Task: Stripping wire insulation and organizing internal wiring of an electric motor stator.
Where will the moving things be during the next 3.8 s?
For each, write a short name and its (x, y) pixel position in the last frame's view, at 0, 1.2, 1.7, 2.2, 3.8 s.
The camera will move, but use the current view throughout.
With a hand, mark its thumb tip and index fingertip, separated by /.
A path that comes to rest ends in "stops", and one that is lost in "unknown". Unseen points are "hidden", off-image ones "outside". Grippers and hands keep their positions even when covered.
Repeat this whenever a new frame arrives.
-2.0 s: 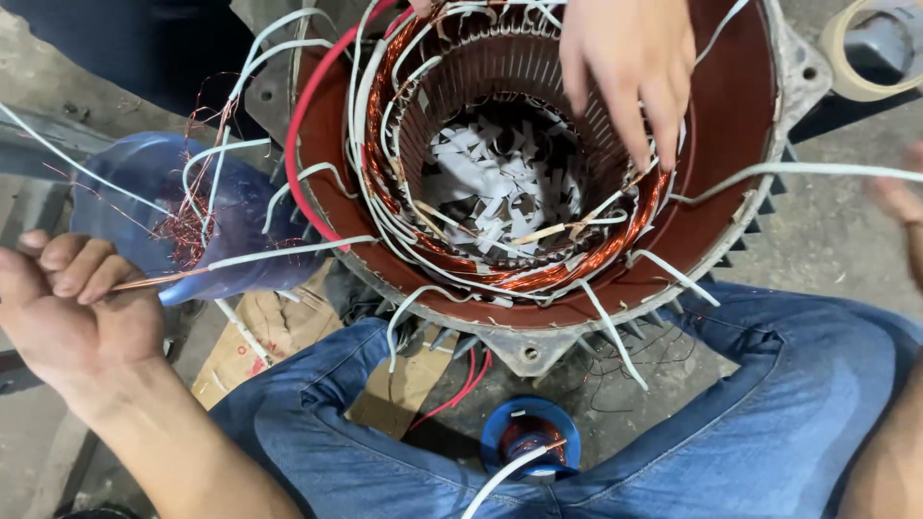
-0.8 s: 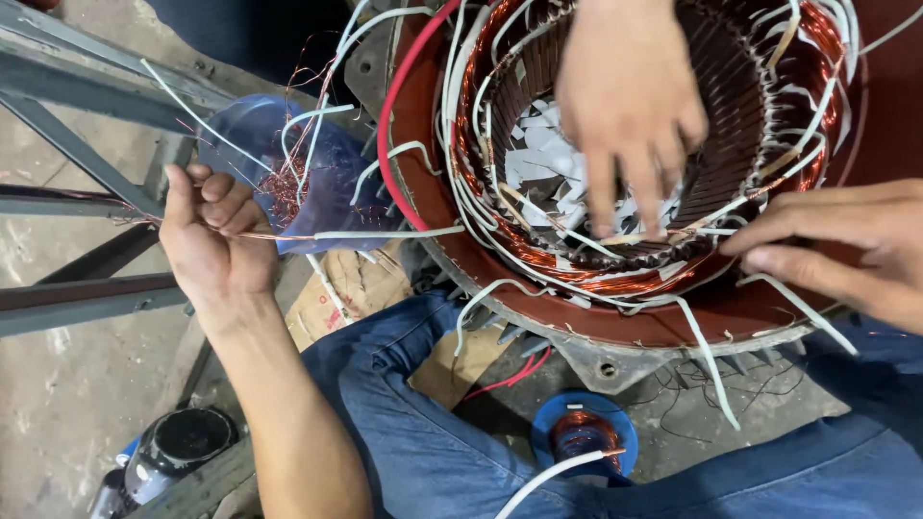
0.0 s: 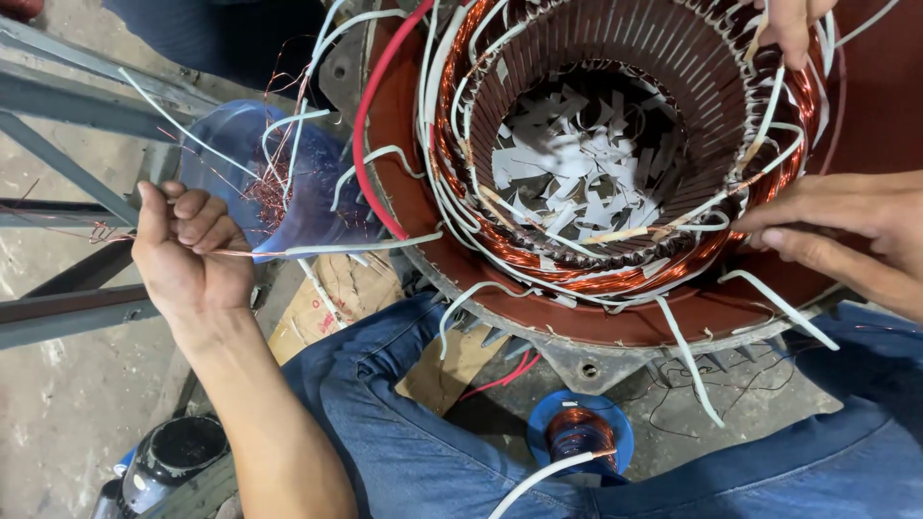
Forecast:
white-sleeved copper lead wire: (297, 251) (278, 248) (262, 252) (284, 256) hidden
left hand: (137, 187)/(169, 194) (129, 175)/(162, 199) (114, 179)/(150, 201) (120, 182)/(158, 202) unknown
right hand: (772, 238)/(740, 223) (759, 252)/(733, 227) (783, 250)/(745, 226) (769, 237)/(731, 221) (679, 276)/(681, 252)

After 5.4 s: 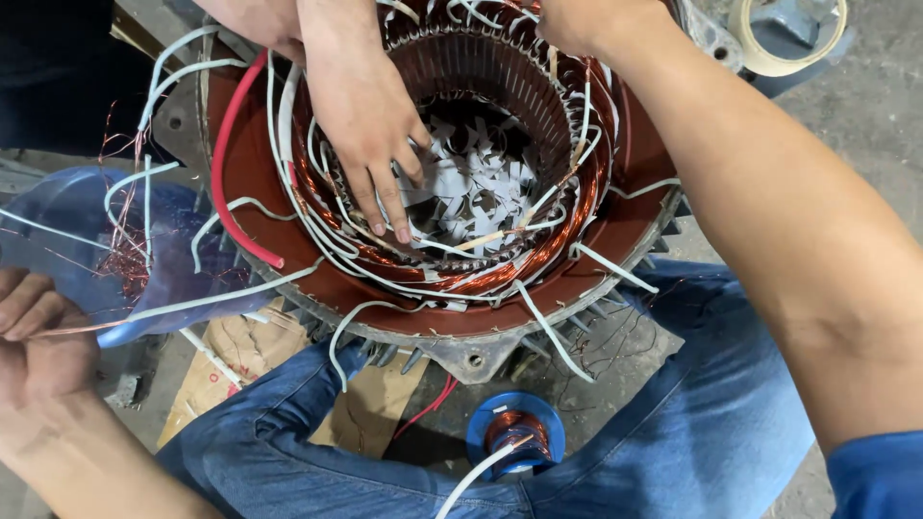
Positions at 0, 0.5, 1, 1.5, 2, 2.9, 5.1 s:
white-sleeved copper lead wire: (147, 314) (159, 312) (186, 294) (173, 320) (178, 316) (181, 316) (183, 352)
white-sleeved copper lead wire: (663, 183) (663, 183) (792, 160) (711, 116) (736, 142) (725, 142) (644, 182)
left hand: outside outside outside/(6, 308) outside outside outside/(0, 311) outside/(23, 306)

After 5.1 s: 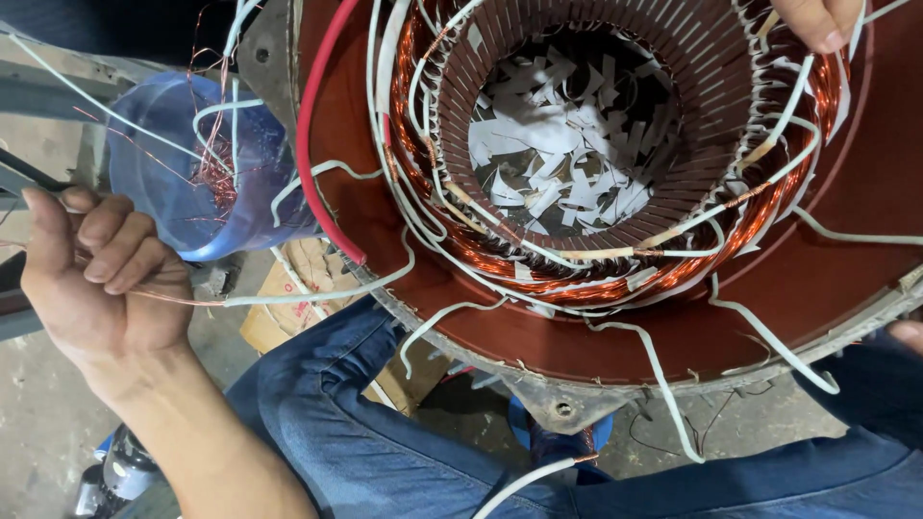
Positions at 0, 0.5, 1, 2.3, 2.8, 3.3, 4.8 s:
white-sleeved copper lead wire: (239, 301) (245, 291) (242, 280) (236, 289) (232, 286) (227, 282) (227, 278)
left hand: (20, 203)/(77, 230) (22, 211)/(74, 237) (17, 207)/(66, 228) (6, 219)/(57, 241) outside/(49, 241) outside/(49, 243) outside/(38, 242)

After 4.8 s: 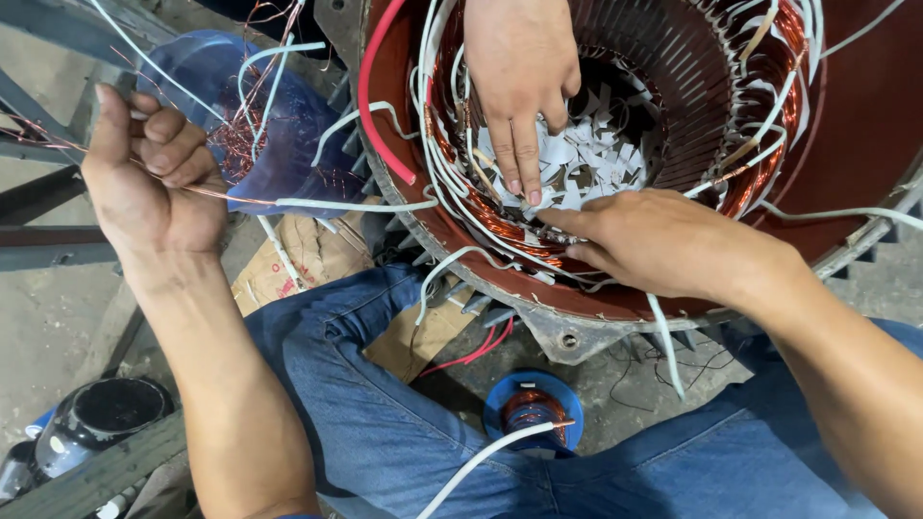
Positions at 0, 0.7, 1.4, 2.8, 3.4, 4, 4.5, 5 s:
white-sleeved copper lead wire: (288, 202) (305, 199) (312, 196) stops
left hand: (91, 92)/(142, 125) (79, 103)/(135, 130) (89, 109)/(141, 136) (81, 115)/(138, 133) (93, 110)/(144, 134) (102, 121)/(150, 132) (99, 114)/(149, 140) (102, 114)/(150, 138)
right hand: (571, 258)/(541, 213) (490, 190)/(455, 145) (494, 159)/(480, 138) (478, 133)/(480, 137) (480, 176)/(476, 153) (483, 129)/(488, 128) (520, 157)/(504, 133) (540, 171)/(512, 137)

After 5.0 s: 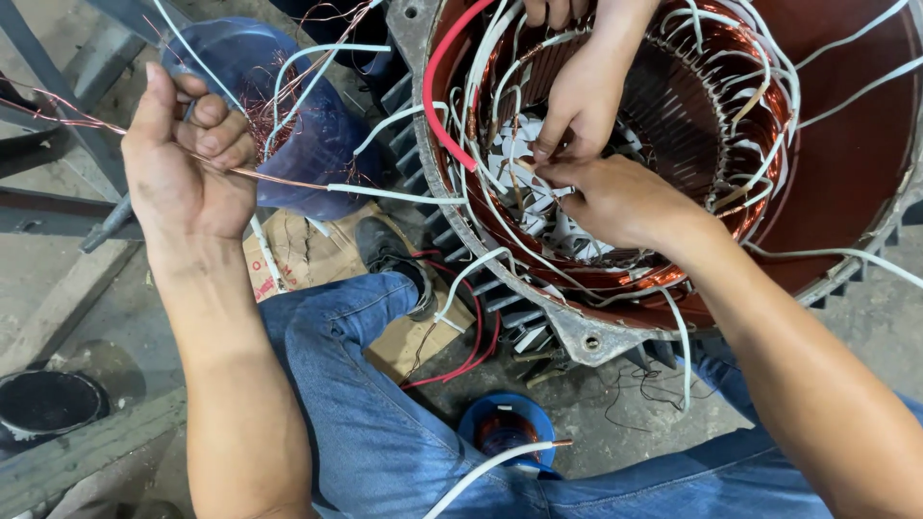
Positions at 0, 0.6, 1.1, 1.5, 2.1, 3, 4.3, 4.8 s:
white-sleeved copper lead wire: (339, 187) (325, 186) (325, 189) (333, 189) (336, 188) (345, 195) (310, 200) (312, 222)
left hand: (140, 67)/(186, 102) (140, 65)/(184, 97) (133, 59)/(183, 98) (132, 64)/(180, 100) (139, 67)/(185, 97) (142, 86)/(188, 104) (149, 72)/(186, 107) (158, 70)/(202, 110)
right hand: (560, 205)/(536, 170) (574, 212)/(546, 177) (490, 200)/(488, 166) (521, 154)/(532, 143) (514, 145)/(513, 133) (499, 144)/(482, 114) (747, 293)/(722, 267) (598, 322)/(576, 302)

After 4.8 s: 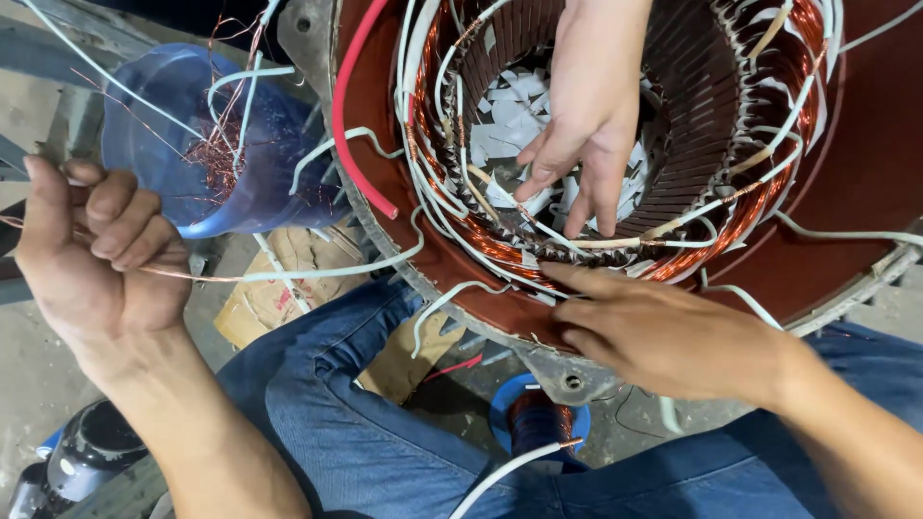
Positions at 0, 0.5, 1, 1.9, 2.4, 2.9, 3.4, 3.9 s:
white-sleeved copper lead wire: (257, 277) (256, 287) (247, 299) (255, 233) (247, 237) (237, 214) (257, 235) (264, 234)
left hand: (28, 176)/(86, 206) (26, 179)/(86, 210) (37, 182)/(85, 209) (25, 165)/(79, 186) (41, 164)/(88, 197) (73, 135)/(99, 167) (26, 164)/(83, 196) (39, 168)/(90, 183)
right hand: (578, 337)/(557, 309) (559, 340)/(547, 298) (534, 350)/(535, 326) unknown

